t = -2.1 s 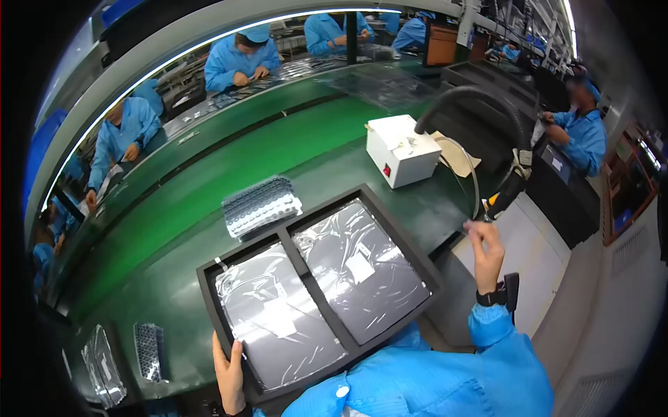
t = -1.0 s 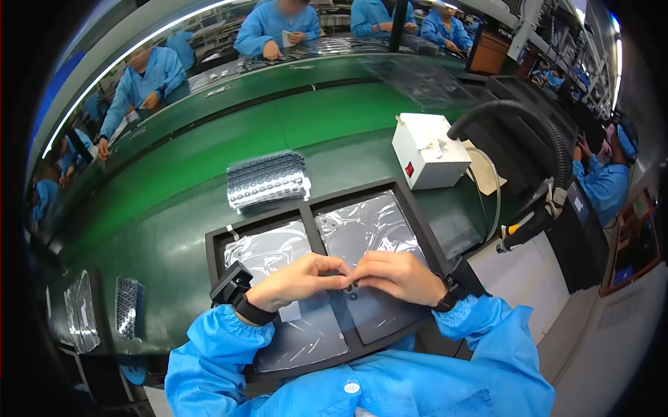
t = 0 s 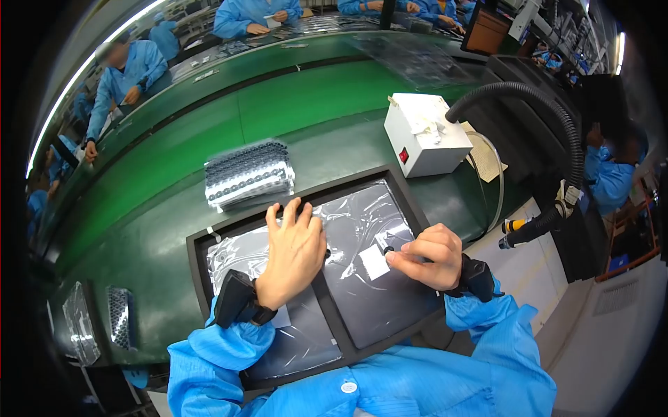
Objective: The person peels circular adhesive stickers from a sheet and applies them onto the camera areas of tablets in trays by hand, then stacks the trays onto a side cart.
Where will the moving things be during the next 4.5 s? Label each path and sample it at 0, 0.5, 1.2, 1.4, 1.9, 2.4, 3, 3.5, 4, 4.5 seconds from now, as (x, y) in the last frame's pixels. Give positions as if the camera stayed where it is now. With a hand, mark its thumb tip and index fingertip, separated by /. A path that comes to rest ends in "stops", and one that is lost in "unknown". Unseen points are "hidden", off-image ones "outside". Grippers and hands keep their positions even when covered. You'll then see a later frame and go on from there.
translucent blue sticker sheet: (309, 273) (320, 294) (311, 294) (308, 294) (300, 295) (311, 328) (301, 294) (286, 303) (270, 312) (253, 322)
small black circular sticker: (388, 251) (349, 206) (317, 219) stops
small black circular sticker: hidden hidden hidden hidden hidden (319, 311) (330, 203) (308, 213) stops
left hand: (320, 234)/(315, 224) (334, 258)/(335, 248) (343, 271)/(344, 259) (343, 271)/(345, 258) (316, 262)/(315, 258) (320, 292)/(326, 299) (318, 254)/(312, 246) (336, 278)/(329, 269) (334, 282)/(331, 268) (260, 287)/(261, 294)
right hand: (399, 253)/(391, 259) (357, 211)/(359, 203) (324, 222)/(323, 215) (335, 227)/(326, 218) (348, 226)/(331, 204) (338, 315)/(326, 309) (335, 203)/(335, 198) (310, 215)/(312, 211) (328, 227)/(310, 216) (281, 294)/(262, 254)

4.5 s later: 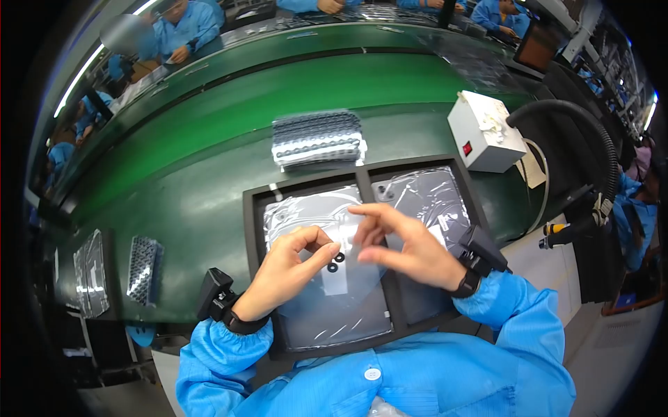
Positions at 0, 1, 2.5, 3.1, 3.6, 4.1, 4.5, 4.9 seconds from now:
translucent blue sticker sheet: (318, 284) (283, 271) (286, 287) (289, 288) (283, 277) (289, 285) stops
small black circular sticker: hidden (316, 198) (282, 216) stops
small black circular sticker: hidden hidden hidden (287, 264) (290, 225) (271, 209) (270, 209) hidden
left hand: (335, 247)/(331, 256) (281, 244)/(275, 242) (271, 247)/(271, 252) (281, 251)/(285, 258) (274, 243)/(270, 242) (284, 257)/(278, 251) stops
right hand: (362, 255)/(350, 212) (319, 201)/(322, 193) (299, 268)/(283, 254) (301, 271)/(288, 262) (306, 227)/(298, 222) (276, 211)/(278, 205) (276, 210)/(278, 204) (289, 220)/(271, 207)

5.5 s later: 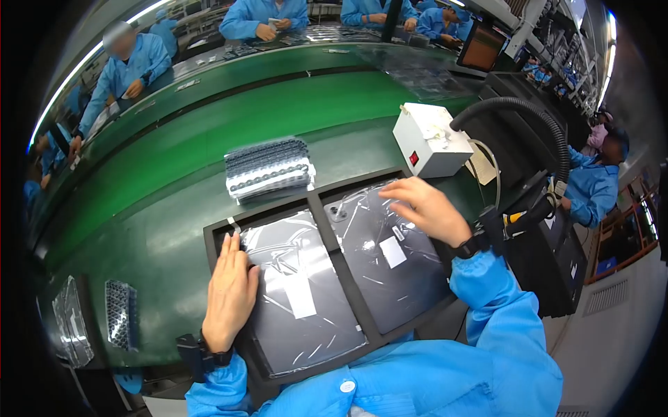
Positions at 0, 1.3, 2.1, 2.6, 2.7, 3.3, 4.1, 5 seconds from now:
translucent blue sticker sheet: hidden hidden (378, 310) (286, 291) stops
left hand: (252, 268)/(244, 263) (372, 277)/(365, 267) (354, 303)/(349, 296) (233, 254)/(223, 247) (232, 255)/(223, 250) (241, 268)/(240, 262) (251, 259)/(251, 246) (228, 240)/(230, 233)
right hand: (393, 208)/(383, 196) (368, 223)/(369, 215) (356, 219)/(346, 204) (293, 271)/(278, 254) (289, 266)/(278, 251) (261, 241)/(256, 233) (266, 248)/(263, 241) (271, 242)/(254, 223)

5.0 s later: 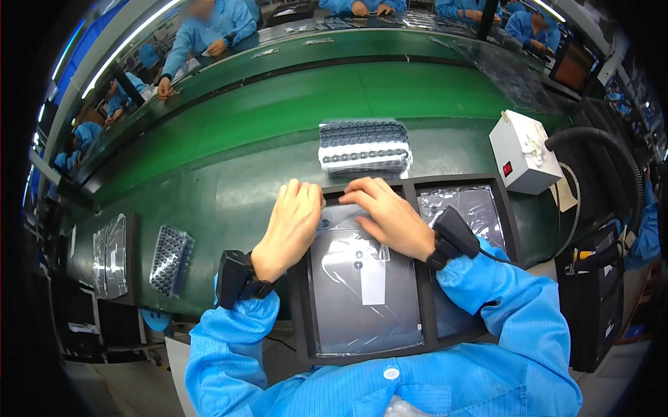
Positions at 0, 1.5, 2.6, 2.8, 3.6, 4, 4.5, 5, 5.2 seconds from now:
black foam tray with two tablets: (417, 266) (391, 297) hidden hidden hidden hidden hidden hidden hidden
black foam tray with two tablets: (605, 294) (605, 294) (605, 294) (605, 294) (584, 321) (566, 327) (559, 351) (548, 289) (429, 272)
translucent blue sticker sheet: (357, 275) (497, 299) (508, 306) (510, 307) (567, 352) (589, 363) (580, 355) (566, 344) (505, 314)
left hand: (313, 211)/(318, 205) (299, 380)/(272, 358) unknown
right hand: (359, 223)/(347, 200) (516, 300)/(514, 299) unknown

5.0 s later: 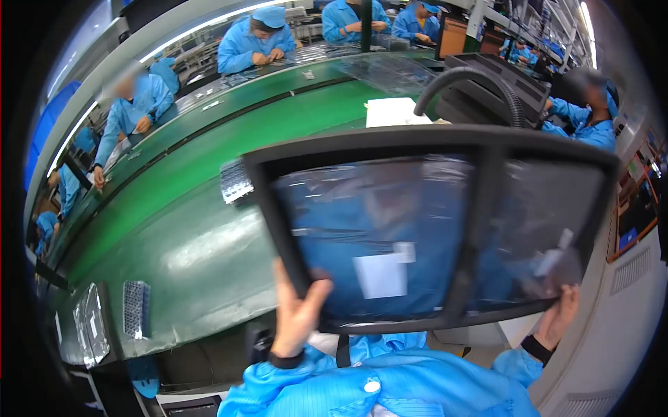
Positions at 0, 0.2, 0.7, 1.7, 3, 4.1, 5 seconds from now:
black foam tray with two tablets: (464, 231) (322, 253) (298, 271) stops
translucent blue sticker sheet: (527, 276) (414, 267) (358, 256) (313, 282) (307, 267) (328, 278) (299, 248)
small black circular sticker: hidden hidden hidden (339, 260) (289, 199) (295, 217) (296, 217)
left hand: (326, 284)/(295, 251) (223, 307)/(197, 279) (283, 265)/(264, 211) (325, 267)/(324, 263) (305, 248)/(307, 233) (316, 268)/(319, 255) (306, 234)/(306, 230)
right hand: (565, 292)/(569, 284) (456, 258)/(458, 256) (365, 237)/(363, 241) (359, 271)/(350, 265) (292, 201)/(294, 199) (301, 220)/(301, 215) (327, 216)/(317, 190)

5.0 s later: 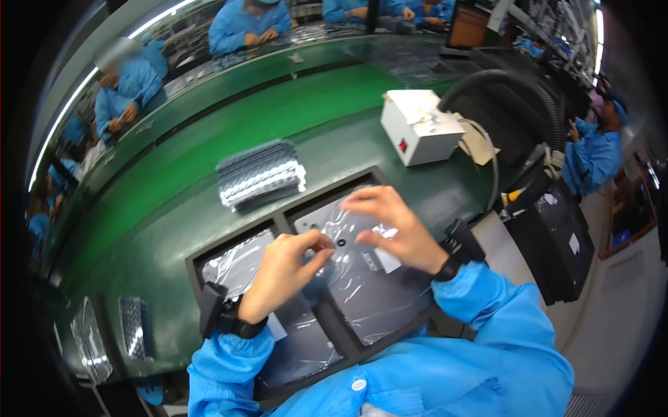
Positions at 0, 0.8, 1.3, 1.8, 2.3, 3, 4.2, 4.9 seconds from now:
translucent blue sticker sheet: (322, 269) (313, 309) (252, 414) hidden hidden hidden hidden hidden
small black circular sticker: (341, 243) (340, 287) (294, 224) (295, 227) (297, 228) (318, 230) hidden hidden
left hand: (329, 253)/(328, 247) (300, 286)/(305, 282) (233, 402)/(236, 402) (199, 357)/(199, 353) (195, 368)/(193, 364) (190, 341)/(186, 336) (206, 362)/(200, 357) (189, 388)/(187, 384)
right hand: (358, 236)/(346, 206) (347, 287)/(337, 286) (300, 220)/(305, 219) (305, 221)/(307, 218) (320, 234)/(305, 224) (431, 266)/(418, 251) unknown

